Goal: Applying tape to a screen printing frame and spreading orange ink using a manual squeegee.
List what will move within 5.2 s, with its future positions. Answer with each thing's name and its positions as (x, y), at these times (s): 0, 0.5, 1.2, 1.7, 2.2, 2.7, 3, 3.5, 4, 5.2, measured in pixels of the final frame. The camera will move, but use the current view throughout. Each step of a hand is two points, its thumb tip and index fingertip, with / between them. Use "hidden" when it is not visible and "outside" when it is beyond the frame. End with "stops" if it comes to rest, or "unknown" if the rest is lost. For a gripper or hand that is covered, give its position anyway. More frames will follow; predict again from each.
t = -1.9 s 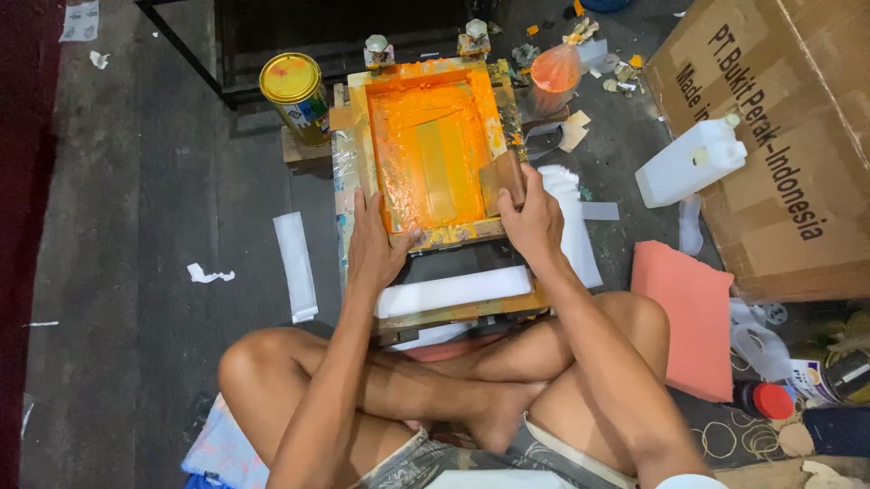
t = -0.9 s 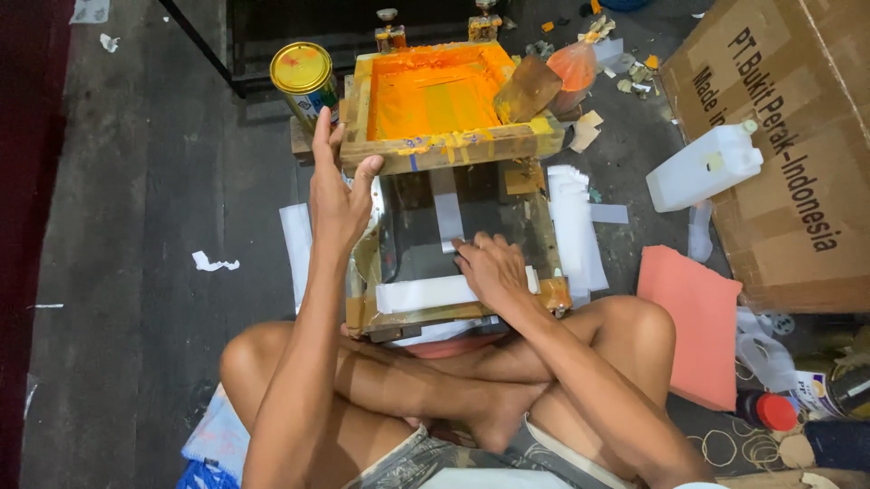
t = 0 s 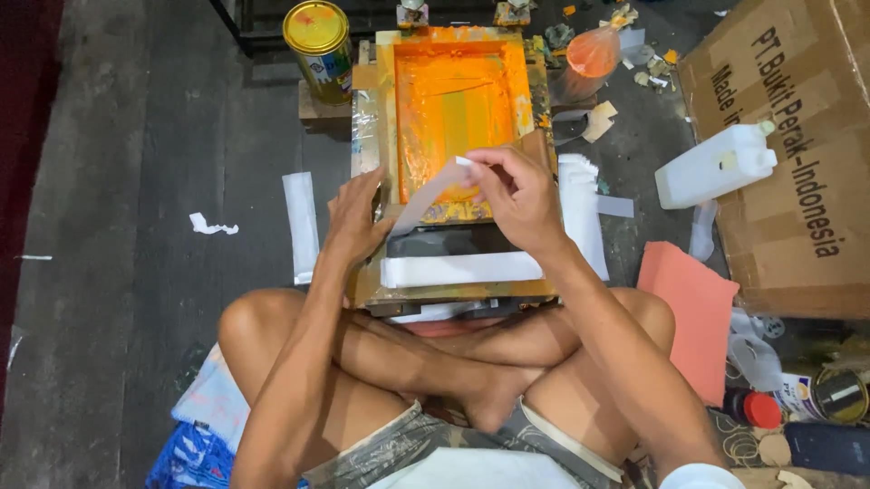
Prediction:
translucent white strip: (427, 194) (314, 169) (303, 209) (312, 216) (308, 218) (310, 226) stops
translucent white strip: hidden hidden hidden hidden hidden hidden (470, 270) (471, 265) (481, 246) (471, 235)
left hand: (393, 222)/(382, 167) (310, 183)/(321, 192) (294, 226)/(299, 230) (302, 244)/(304, 256) (298, 237)/(292, 247) (411, 225)/(417, 227) (456, 273)/(456, 259) (458, 256)/(458, 255) (482, 257)/(490, 251) (406, 242)/(413, 231)
right hand: (474, 168)/(466, 157) (327, 209)/(321, 202) (314, 232)/(317, 221) (339, 243)/(332, 241) (333, 245)/(330, 244) (438, 232)/(423, 221) (492, 276)/(487, 252) (493, 267)/(494, 249) (500, 251)/(488, 241) (544, 238)/(536, 224)

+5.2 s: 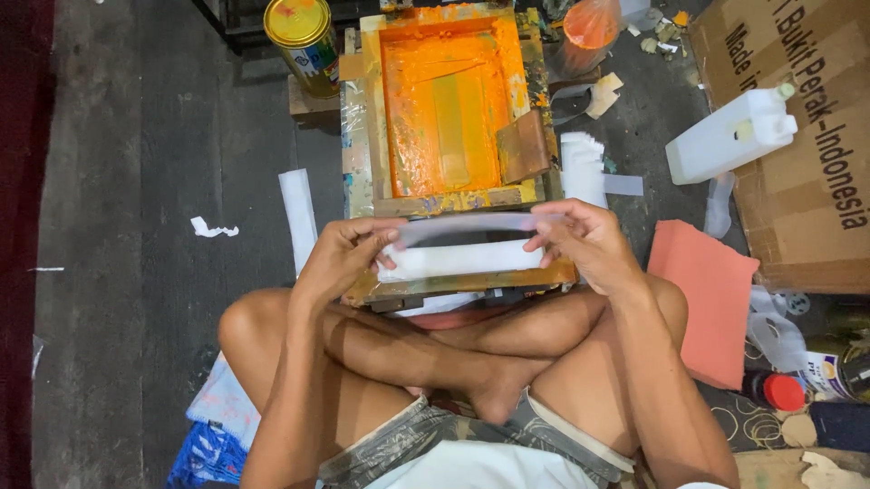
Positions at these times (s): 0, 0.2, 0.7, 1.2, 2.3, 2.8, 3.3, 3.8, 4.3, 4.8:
wooden screen printing frame with orange ink: (450, 111) (450, 111) (450, 111) (450, 111) (450, 111) (450, 111) (450, 111) (448, 115) (458, 82) (457, 64)
translucent white strip: (465, 224) (468, 230) (471, 234) (481, 233) (478, 237) (481, 226) (506, 177) (519, 243) (491, 213) (454, 178)
left hand: (395, 236)/(404, 223) (391, 231)/(400, 214) (389, 257)/(404, 204) (446, 249)/(456, 242) (470, 246)/(470, 249) (427, 242)/(430, 245) (454, 244)/(469, 243) (386, 230)/(367, 202) (380, 168)/(364, 142) (361, 128)/(350, 101)
right hand: (541, 224)/(534, 208) (551, 214)/(533, 211) (527, 237)/(522, 202) (516, 228)/(515, 201) (500, 234)/(491, 233) (550, 205)/(539, 206) (491, 198)/(489, 188) (521, 236)/(510, 233) (497, 195)/(491, 195) (468, 230)/(463, 222)

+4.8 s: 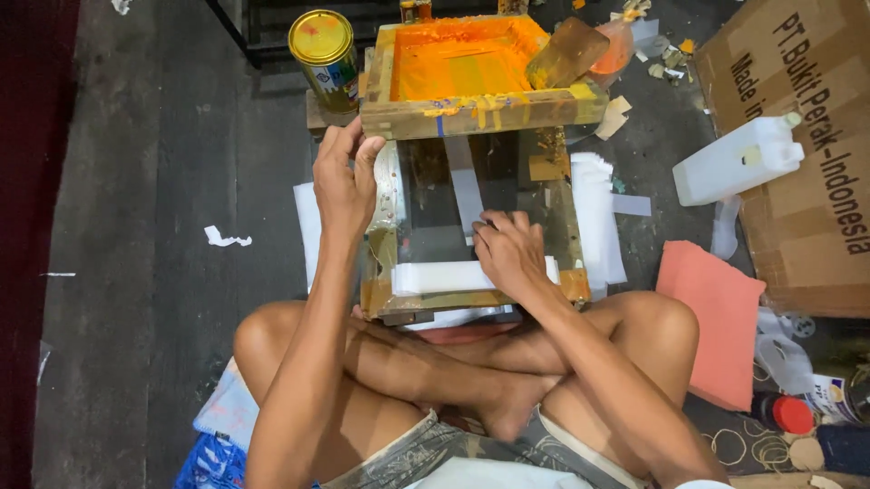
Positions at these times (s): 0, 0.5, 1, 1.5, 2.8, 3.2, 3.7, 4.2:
wooden screen printing frame with orange ink: (473, 75) (474, 75) (475, 71) (477, 70) (472, 109) (465, 120) stops
translucent white strip: (465, 186) (471, 179) (472, 176) (472, 177) (478, 214) hidden hidden hidden
left hand: (378, 135)/(367, 108) (380, 133)/(367, 105) (380, 129)/(369, 102) (382, 128)/(370, 99) (401, 211)/(388, 190) (397, 225)/(390, 203) (397, 239)/(387, 214) (421, 302)/(418, 263)
right hand: (478, 238)/(473, 230) (479, 236)/(473, 227) (479, 236)/(473, 230) (480, 237)/(474, 230) (495, 260)/(485, 251) (497, 258)/(485, 250) (502, 279)/(496, 256) (526, 295)/(511, 263)

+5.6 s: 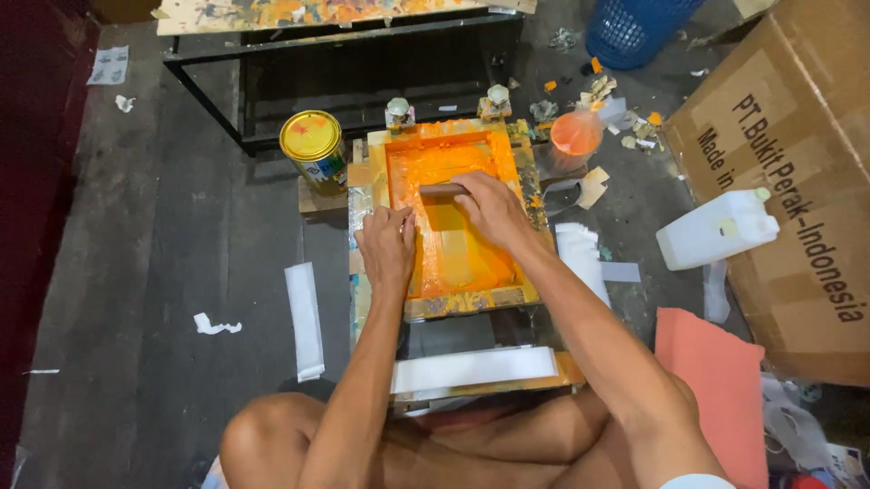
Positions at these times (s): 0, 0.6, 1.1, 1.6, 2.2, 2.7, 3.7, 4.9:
brown wooden squeegee: (444, 194) (452, 297) (483, 368) (479, 302) (459, 204) (476, 291) (474, 299) (468, 284)
left hand: (411, 214)/(412, 211) (414, 254)/(426, 244) (404, 257)/(401, 238) (442, 276)/(436, 259) (419, 211)/(421, 197) (429, 257)/(431, 250) (433, 274)/(425, 239) (424, 255)/(426, 241)
right hand: (460, 194)/(449, 182) (467, 260)/(456, 246) (481, 282)/(472, 253) (485, 270)/(485, 235) (473, 201)/(471, 194) (492, 254)/(487, 246) (482, 270)/(480, 231) (483, 249)/(483, 238)

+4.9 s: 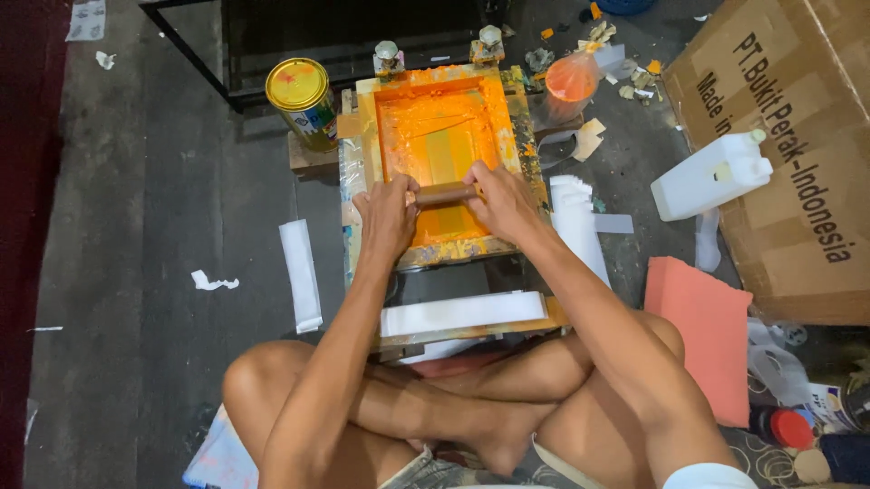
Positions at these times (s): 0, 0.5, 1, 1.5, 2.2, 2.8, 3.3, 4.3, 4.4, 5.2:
brown wooden squeegee: (443, 196) (450, 220) (454, 194) (445, 164) (451, 213) (458, 215) (448, 171) (453, 218) (454, 223) (444, 188)
left hand: (415, 206)/(416, 190) (429, 234)/(422, 216) (435, 213)/(424, 178) (420, 174)/(419, 158) (424, 223)/(423, 208) (438, 226)/(423, 205) (424, 192)/(416, 158) (425, 226)/(423, 213) (424, 234)/(424, 217) (423, 208)/(416, 176)
right hand: (473, 198)/(473, 187) (477, 227)/(479, 206) (476, 209)/(479, 170) (469, 169)/(467, 150) (476, 219)/(477, 201) (479, 224)/(479, 193) (468, 183)/(470, 149) (481, 224)/(480, 208) (479, 231)/(478, 209) (469, 204)/(470, 164)

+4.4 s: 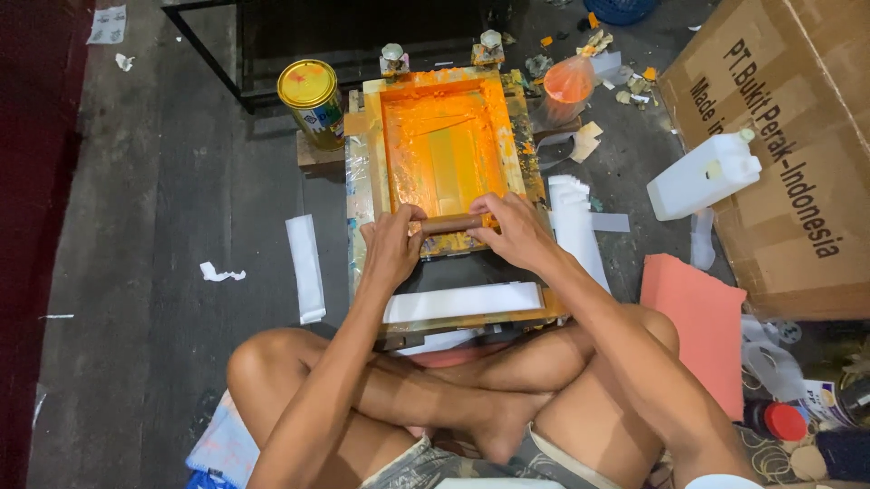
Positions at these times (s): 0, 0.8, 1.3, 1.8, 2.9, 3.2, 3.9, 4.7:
brown wooden squeegee: (451, 224) (443, 192) (439, 167) (450, 211) (443, 192) (441, 170) (447, 226) (444, 203)
left hand: (423, 235)/(422, 219) (421, 212)/(416, 180) (410, 177)/(415, 162) (420, 224)/(424, 208) (416, 209)/(414, 176) (411, 182)/(416, 164) (415, 239)/(419, 213) (418, 219)/(415, 191)
right hand: (476, 231)/(474, 210) (466, 207)/(467, 169) (463, 173)/(463, 154) (479, 223)/(475, 203) (468, 207)/(466, 166) (464, 174)/(462, 157) (478, 231)/(467, 209) (468, 216)/(465, 178)

